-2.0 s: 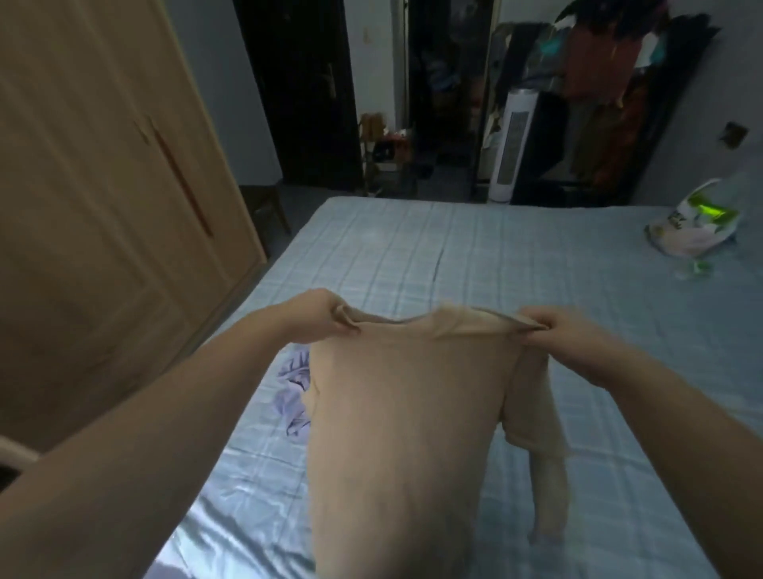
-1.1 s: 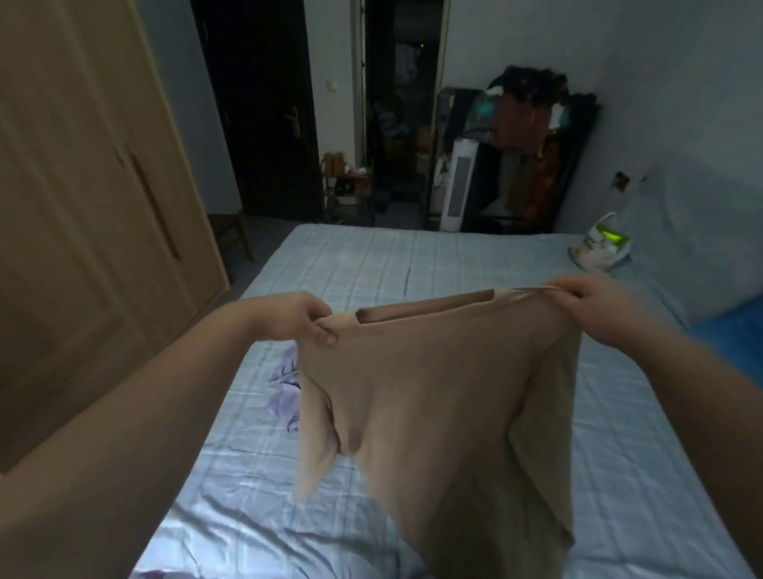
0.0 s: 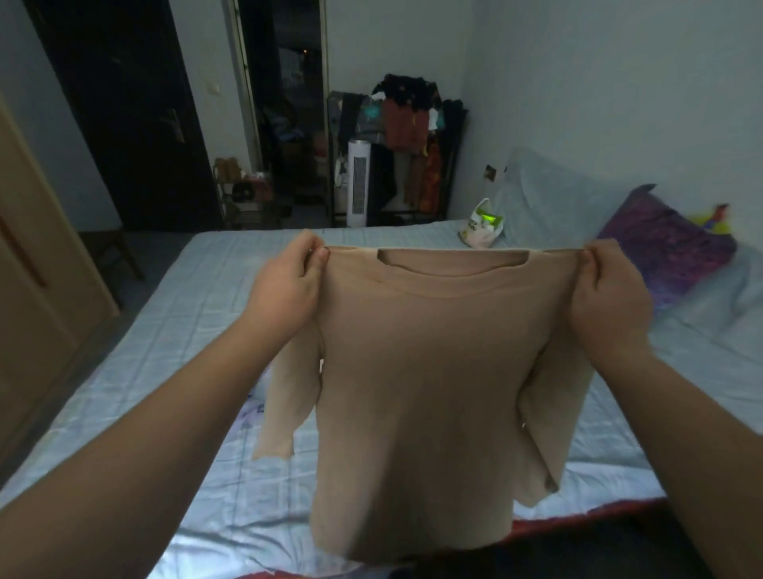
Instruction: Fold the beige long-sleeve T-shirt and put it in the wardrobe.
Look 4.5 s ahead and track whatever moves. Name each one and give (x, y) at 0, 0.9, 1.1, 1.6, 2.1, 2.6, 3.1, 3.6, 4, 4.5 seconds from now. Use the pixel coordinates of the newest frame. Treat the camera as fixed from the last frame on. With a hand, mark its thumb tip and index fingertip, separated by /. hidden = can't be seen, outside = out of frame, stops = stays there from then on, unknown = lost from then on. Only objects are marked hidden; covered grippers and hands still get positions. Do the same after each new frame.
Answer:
beige long-sleeve T-shirt: (423, 400) (446, 380) (443, 371) (417, 385) (411, 382) (415, 388) stops
left hand: (321, 247)/(325, 259) (369, 292)/(370, 296) (368, 302)/(369, 306) (365, 327)/(362, 331) (368, 334)/(363, 329) (382, 337)/(373, 327) (383, 337)/(374, 326) (407, 407)/(402, 392) (408, 455)/(401, 437) (358, 443)/(348, 426)
right hand: (586, 256)/(581, 265) (499, 286)/(503, 295) (473, 293)/(478, 301) (433, 321)/(436, 324) (432, 326)/(430, 320) (412, 341)/(412, 329) (412, 338)/(412, 327) (443, 396)/(438, 382) (468, 441)/(462, 424) (414, 420)/(406, 405)

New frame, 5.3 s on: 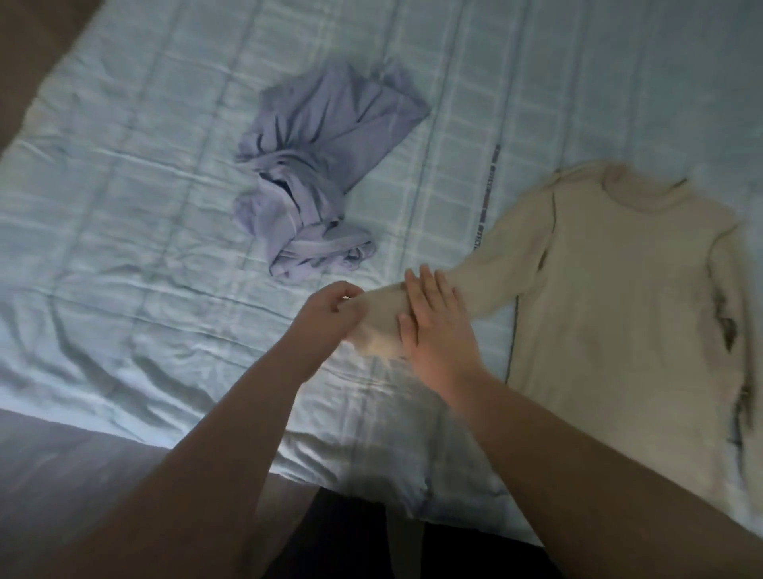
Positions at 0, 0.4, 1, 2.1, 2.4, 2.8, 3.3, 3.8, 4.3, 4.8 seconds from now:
beige long-sleeve T-shirt: (620, 334) (605, 323) (602, 317) (627, 330) (594, 330) (580, 325) (578, 324) (577, 335) (613, 333) (643, 313)
left hand: (369, 302)/(367, 303) (312, 277)/(309, 269) (307, 308)/(305, 304) (509, 269)/(524, 251) (607, 259)/(602, 224) (673, 261)/(670, 232) (700, 275)/(700, 246) outside outside outside
right hand: (405, 312)/(411, 274) (363, 289)/(378, 255) (372, 287)/(376, 258) (561, 240)/(544, 256) (682, 221)/(656, 236) (759, 248)/(749, 266) outside outside outside outside

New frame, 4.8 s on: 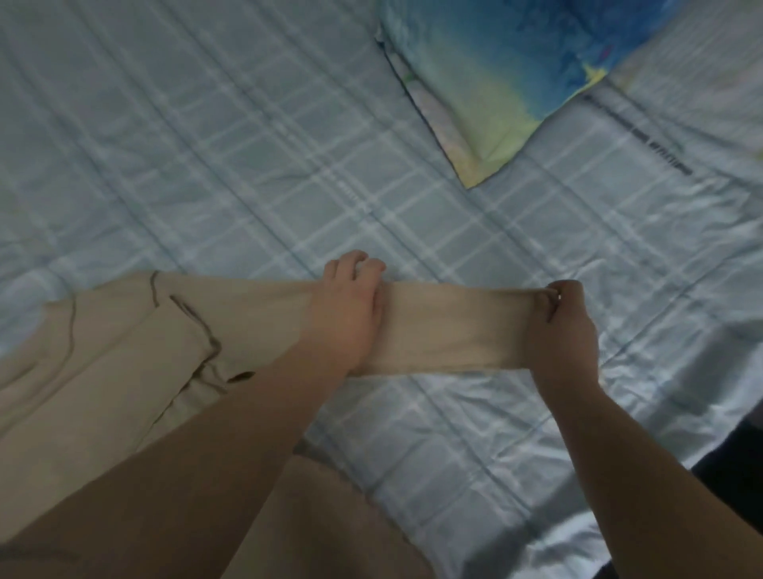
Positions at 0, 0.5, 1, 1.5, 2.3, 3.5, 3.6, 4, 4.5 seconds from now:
beige long-sleeve T-shirt: (167, 472) (157, 486) (146, 479) (142, 477) (138, 516) (137, 542) (137, 542) (137, 548) outside
left hand: (373, 293)/(378, 273) (346, 312)/(337, 276) (296, 275)/(303, 266) (303, 259)/(296, 251) (96, 339)/(152, 331) outside outside outside outside
right hand: (548, 297)/(546, 295) (544, 244)/(551, 247) (517, 188)/(526, 193) (499, 207)/(509, 215) (91, 351)/(95, 347) outside/(0, 566) outside outside outside

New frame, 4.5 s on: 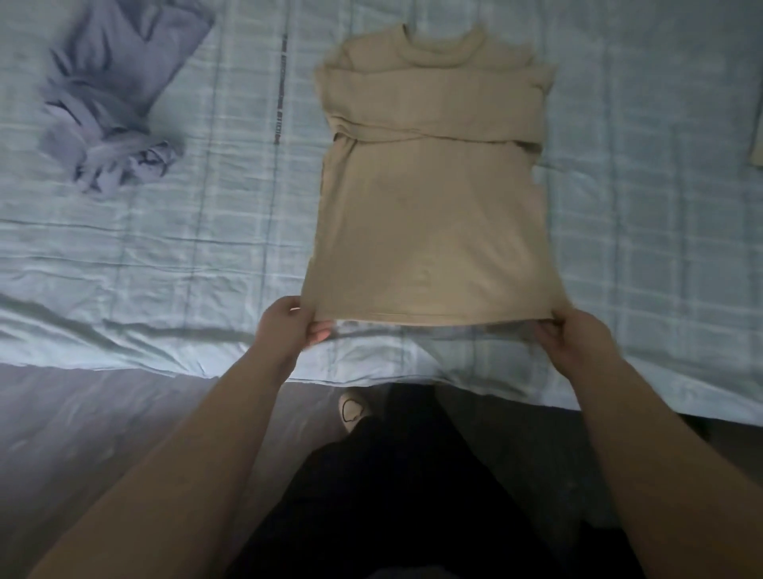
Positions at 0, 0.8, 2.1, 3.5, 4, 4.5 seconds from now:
beige long-sleeve T-shirt: (435, 185) (431, 197) (429, 147) (422, 151) (421, 142) (407, 120)
left hand: (312, 302)/(316, 307) (294, 266)/(295, 264) (334, 45)/(322, 47) (477, 101)/(477, 99) (542, 111)/(533, 97) (454, 57)/(476, 50)
right hand: (551, 312)/(547, 307) (576, 286)/(579, 274) (538, 55)/(550, 47) (526, 174)/(537, 168) (516, 184)/(530, 189) (442, 135)/(452, 119)

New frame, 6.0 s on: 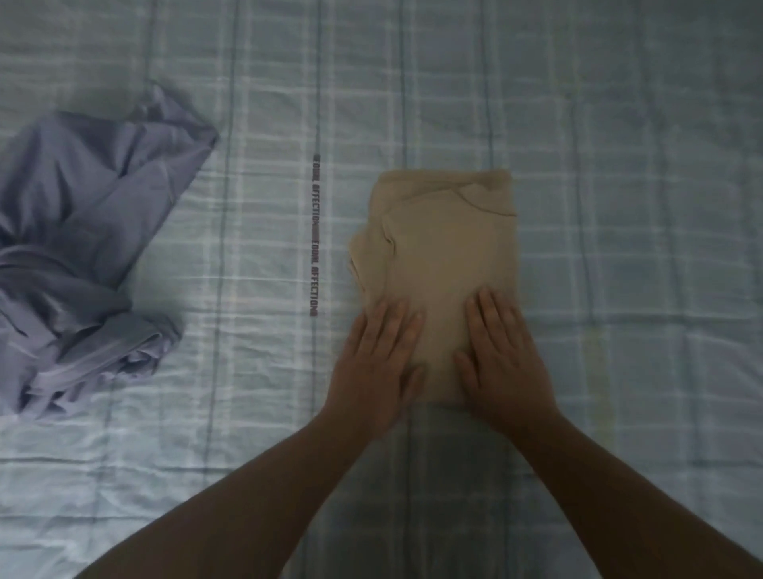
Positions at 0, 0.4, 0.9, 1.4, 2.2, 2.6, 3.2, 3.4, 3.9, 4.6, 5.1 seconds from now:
beige long-sleeve T-shirt: (441, 286) (441, 286) (441, 286) (441, 286) (454, 214) (455, 202) (466, 182) (466, 182) (455, 206) (533, 303) hidden
left hand: (422, 362)/(415, 313) (426, 337)/(417, 294) (428, 265)/(417, 229) (363, 335)/(408, 296) (377, 185)/(388, 224) (387, 195)/(380, 214) (456, 193)/(452, 157) (435, 226)/(427, 191) (377, 202)/(333, 233) (356, 274)/(374, 257) unknown
right hand: (461, 347)/(476, 301) (480, 310)/(478, 277) (472, 257)/(470, 219) (523, 343)/(479, 311) (529, 210)/(519, 229) (524, 191)/(518, 221) (470, 195)/(474, 160) (461, 223)/(464, 187) (503, 201)/(523, 216) (607, 186)/(553, 223) unknown

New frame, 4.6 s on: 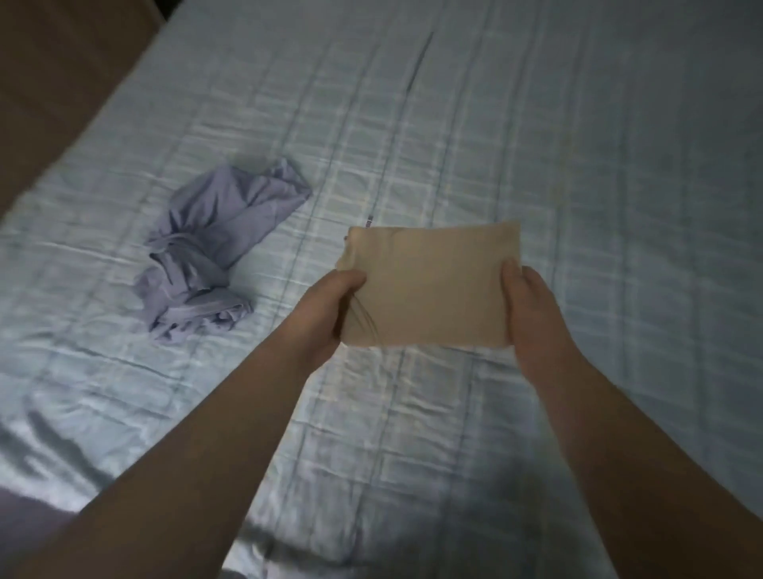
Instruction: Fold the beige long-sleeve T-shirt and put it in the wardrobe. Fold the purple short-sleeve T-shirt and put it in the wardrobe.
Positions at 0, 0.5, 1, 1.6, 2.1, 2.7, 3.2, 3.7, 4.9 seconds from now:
beige long-sleeve T-shirt: (429, 286) hidden hidden hidden hidden outside outside outside hidden

